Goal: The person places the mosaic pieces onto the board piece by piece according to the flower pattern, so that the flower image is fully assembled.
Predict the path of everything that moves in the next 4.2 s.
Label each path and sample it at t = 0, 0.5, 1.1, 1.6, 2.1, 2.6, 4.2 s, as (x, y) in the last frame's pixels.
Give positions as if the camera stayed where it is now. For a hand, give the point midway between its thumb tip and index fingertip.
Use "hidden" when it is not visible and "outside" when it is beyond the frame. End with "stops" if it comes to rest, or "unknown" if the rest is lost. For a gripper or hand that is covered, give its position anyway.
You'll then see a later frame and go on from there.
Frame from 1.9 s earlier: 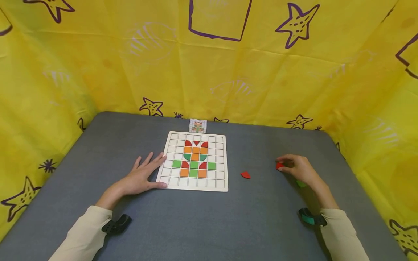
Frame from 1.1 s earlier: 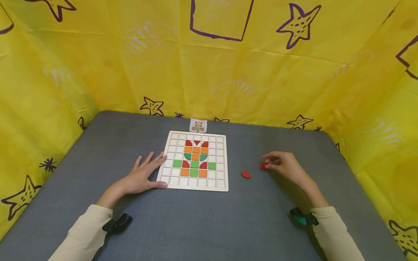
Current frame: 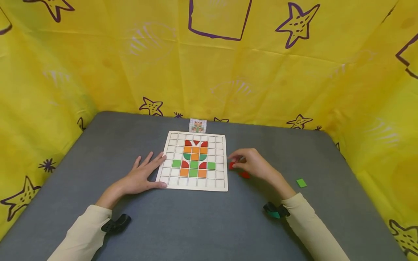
red quarter-circle mosaic piece: (231, 166) (217, 169) (210, 173) stops
right hand: (229, 165) (214, 168) (205, 172) (205, 172) (217, 170) (238, 168) (241, 168)

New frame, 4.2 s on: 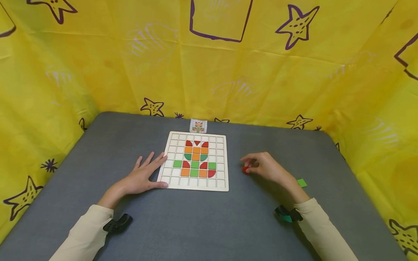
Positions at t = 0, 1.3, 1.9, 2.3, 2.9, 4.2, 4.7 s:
red quarter-circle mosaic piece: (246, 170) (205, 162) (185, 166) (176, 169) stops
right hand: (242, 168) (200, 162) (180, 168) (170, 169) (170, 169) (199, 165) (226, 161)

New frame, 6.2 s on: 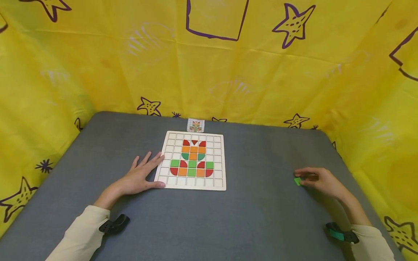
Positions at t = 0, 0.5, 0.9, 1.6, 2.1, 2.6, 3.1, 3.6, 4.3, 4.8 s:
green square mosaic piece: (298, 181) (297, 179) (290, 177) (271, 172) (257, 169) (245, 166) (233, 163) (219, 162) (204, 168) (191, 174)
right hand: (296, 179) (295, 179) (288, 176) (269, 169) (255, 166) (244, 165) (230, 162) (216, 159) (199, 168) (187, 174)

